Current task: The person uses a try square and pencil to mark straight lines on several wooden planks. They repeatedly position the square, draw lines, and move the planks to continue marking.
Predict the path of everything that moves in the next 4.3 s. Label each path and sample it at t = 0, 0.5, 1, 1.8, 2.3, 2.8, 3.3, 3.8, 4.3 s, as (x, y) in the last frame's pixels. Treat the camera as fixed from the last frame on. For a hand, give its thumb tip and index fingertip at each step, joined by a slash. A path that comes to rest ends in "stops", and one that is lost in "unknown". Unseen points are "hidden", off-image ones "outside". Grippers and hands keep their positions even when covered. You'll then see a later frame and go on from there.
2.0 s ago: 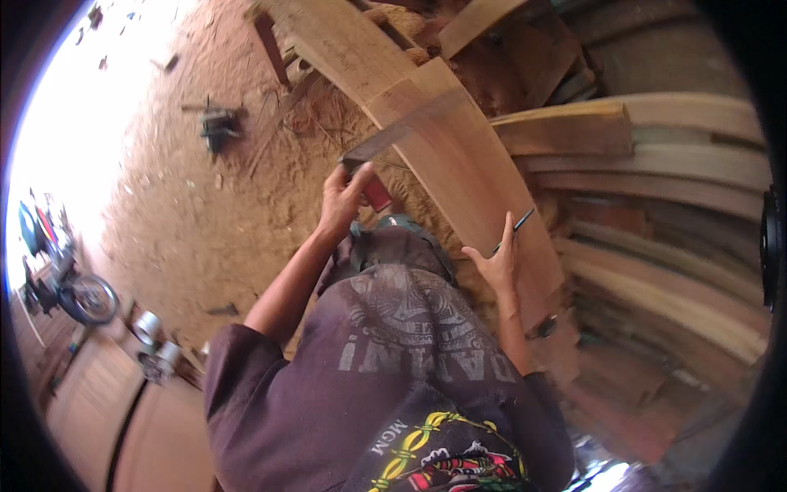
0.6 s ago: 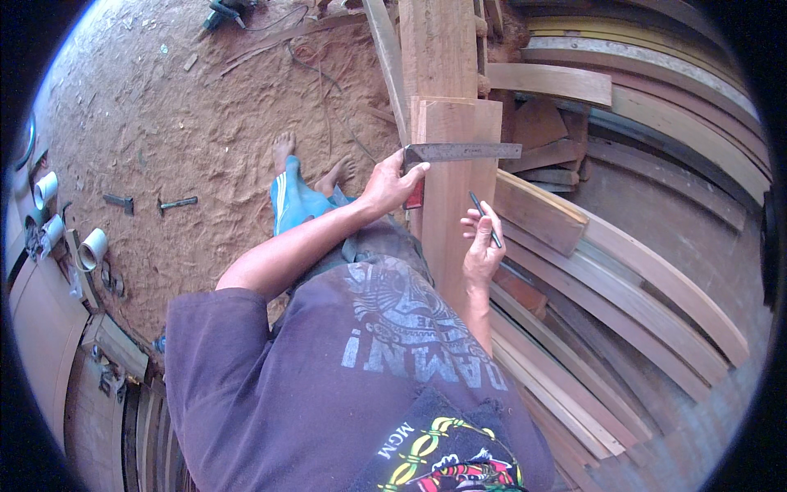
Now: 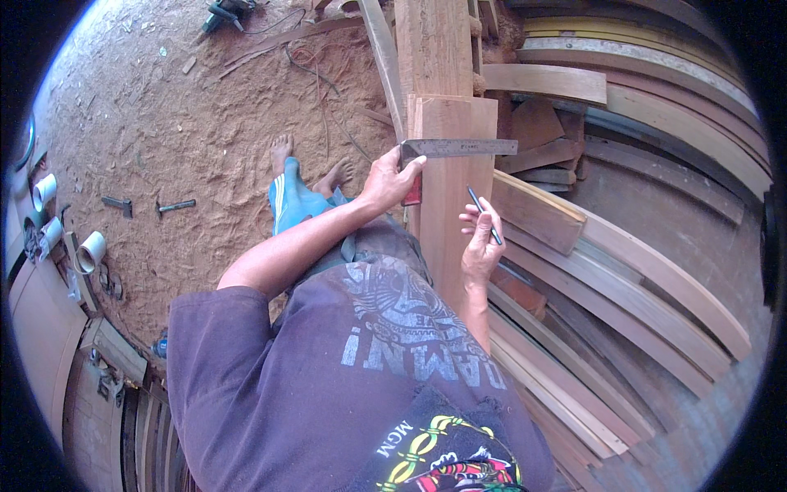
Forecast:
dark pencil: (483, 211) (484, 210) (489, 191) (477, 153) (476, 135) (470, 176) (467, 183) (475, 175) (459, 128)

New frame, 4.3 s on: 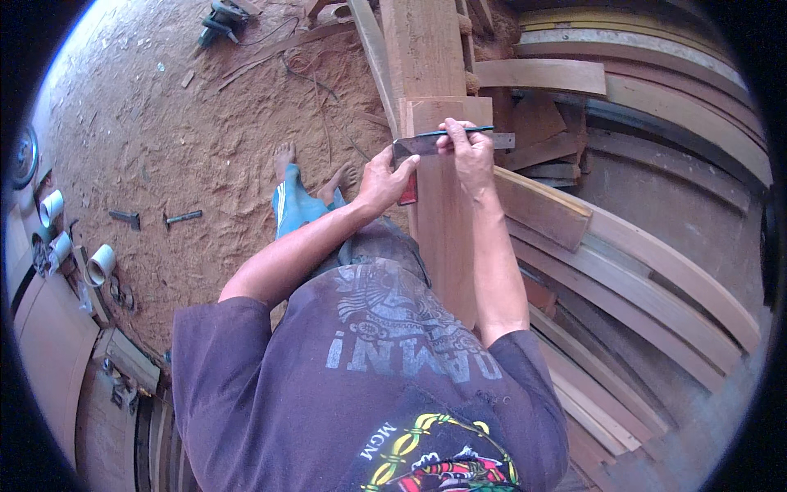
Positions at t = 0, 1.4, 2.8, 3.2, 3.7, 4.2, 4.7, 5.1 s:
metal try square with red handle: (425, 144) (416, 298) (433, 328) stops
dark pencil: (454, 132) hidden (399, 329) (399, 329) (394, 361) (433, 355) (461, 346) (403, 359)
left hand: (415, 159)/(409, 153) (414, 308)/(427, 297) (401, 317)/(428, 325) (401, 316)/(428, 325) (395, 319)/(425, 326) stops
right hand: (456, 121)/(446, 130) (383, 313)/(385, 309) (414, 329)/(412, 321) (413, 330)/(412, 321) (405, 358)/(408, 352) (439, 353)/(440, 348) (459, 344)/(453, 342) (410, 358)/(411, 354)

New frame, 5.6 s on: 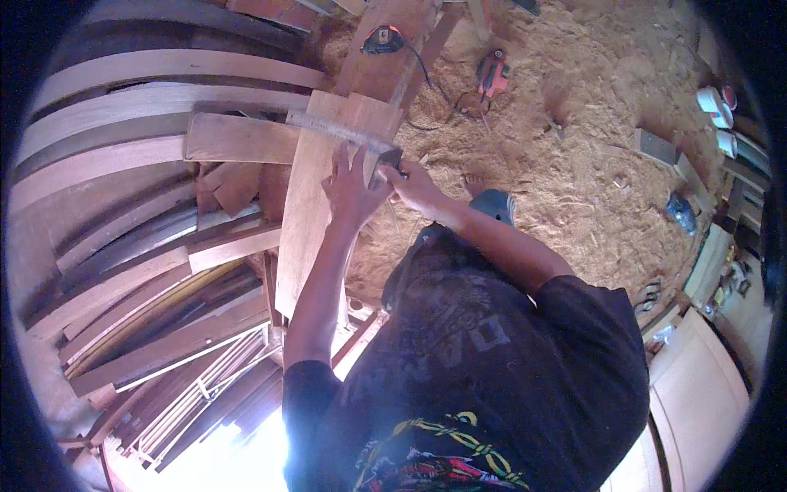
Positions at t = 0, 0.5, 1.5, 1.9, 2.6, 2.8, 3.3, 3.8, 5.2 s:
dark pencil: (401, 172) (401, 173) (401, 171) (402, 171) (398, 114) (358, 108) (364, 104) (395, 125) (403, 169)
right hand: (381, 166)/(382, 176) (381, 166)/(380, 174) (380, 163)/(381, 170) (379, 164)/(381, 171) (386, 118)/(385, 111) (349, 115)/(348, 110) (357, 117)/(368, 110) (380, 131)/(383, 127) (379, 168)/(380, 167)

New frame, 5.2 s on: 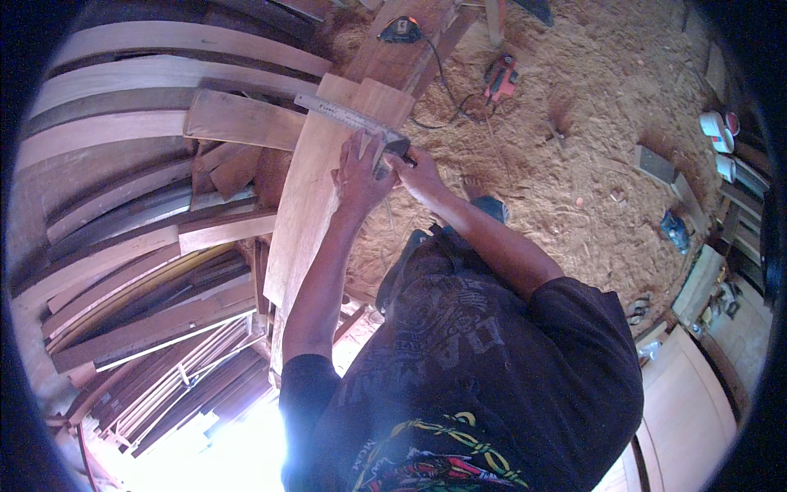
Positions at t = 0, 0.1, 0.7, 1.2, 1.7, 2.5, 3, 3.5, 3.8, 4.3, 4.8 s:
metal try square with red handle: (366, 127) (367, 126) (368, 126) (367, 125) (369, 123) (368, 122) (378, 120) (541, 92) (559, 115) (561, 120) (550, 109)
dark pencil: (408, 160) (409, 159) (408, 159) (411, 158) (415, 112) (406, 109) (427, 148) (568, 132) (578, 162) (578, 165) (568, 158)
reddish wooden plank: (326, 194) (326, 194) (326, 194) (326, 194) (326, 194) (326, 194) (326, 194) (318, 201) (232, 218) (329, 189) (328, 188)
left hand: (393, 173)/(378, 134) (393, 173)/(379, 135) (396, 174)/(380, 136) (401, 172)/(381, 135) (405, 175)/(385, 135) (407, 175)/(388, 137) (409, 181)/(379, 140) (324, 218)/(303, 205) (227, 230)/(228, 228) (296, 243)/(302, 234) (342, 236)/(329, 239)
right hand: (384, 156)/(385, 156) (385, 155)/(385, 157) (387, 156)/(386, 158) (397, 156)/(395, 152) (406, 115)/(408, 112) (396, 115)/(398, 113) (410, 148)/(412, 153) (544, 122)/(542, 121) (559, 146)/(557, 146) (560, 150)/(559, 149) (550, 143)/(548, 140)

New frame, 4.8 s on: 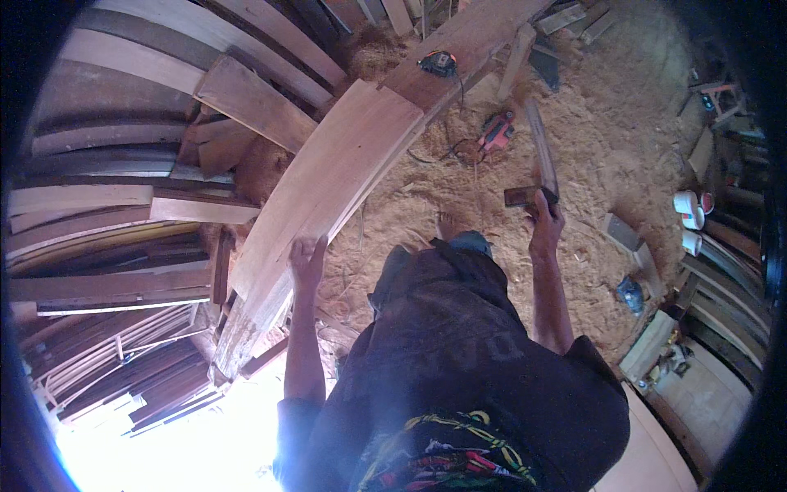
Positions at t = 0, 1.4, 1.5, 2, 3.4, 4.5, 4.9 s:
metal try square with red handle: (546, 164) (396, 132) (397, 131) (398, 125) (397, 124) (381, 144) (382, 141)
dark pencil: (552, 209) (423, 173) (424, 172) (436, 167) (418, 109) (407, 184) (408, 181)
left hand: (327, 239)/(312, 239) (408, 187)/(397, 144) (408, 187)/(397, 143) (410, 184)/(399, 137) (416, 186)/(406, 144) (389, 196)/(387, 153) (389, 195)/(390, 153)
right hand: (539, 193)/(537, 191) (408, 163)/(402, 164) (408, 163)/(402, 164) (427, 157)/(422, 153) (404, 110)/(407, 110) (392, 174)/(389, 180) (392, 172)/(390, 179)

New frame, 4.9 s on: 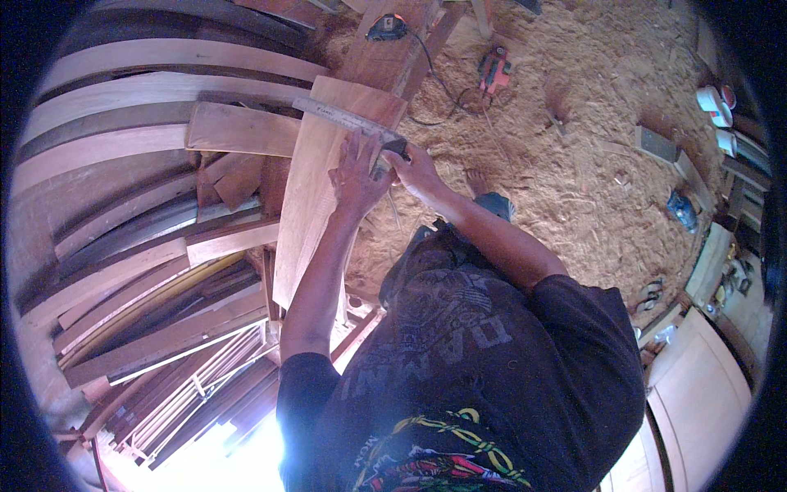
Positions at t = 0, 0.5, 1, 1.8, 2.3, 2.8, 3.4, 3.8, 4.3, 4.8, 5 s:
metal try square with red handle: (364, 125) (364, 125) (364, 126) (364, 126) (369, 122) (368, 120) (367, 122) (366, 121) (368, 122) (338, 179) (313, 231)
dark pencil: (405, 155) (404, 154) (405, 154) (454, 124) (369, 88) (394, 112) (406, 113) (366, 100) (386, 106) (494, 124) (453, 110)
left hand: (391, 175)/(376, 134) (392, 175)/(374, 134) (393, 175)/(375, 135) (402, 174)/(382, 136) (409, 173)/(387, 135) (410, 173)/(389, 134) (412, 173)/(391, 135) (412, 174)/(391, 136) (410, 175)/(388, 137) (369, 214)/(349, 202) (339, 247)/(338, 241)
right hand: (384, 152)/(386, 159) (383, 150)/(385, 159) (385, 152)/(386, 159) (432, 124)/(427, 119) (358, 91)/(359, 91) (395, 114)/(392, 110) (403, 113)/(404, 109) (359, 108)/(370, 102) (378, 114)/(377, 110) (489, 121)/(490, 121) (451, 109)/(453, 110)

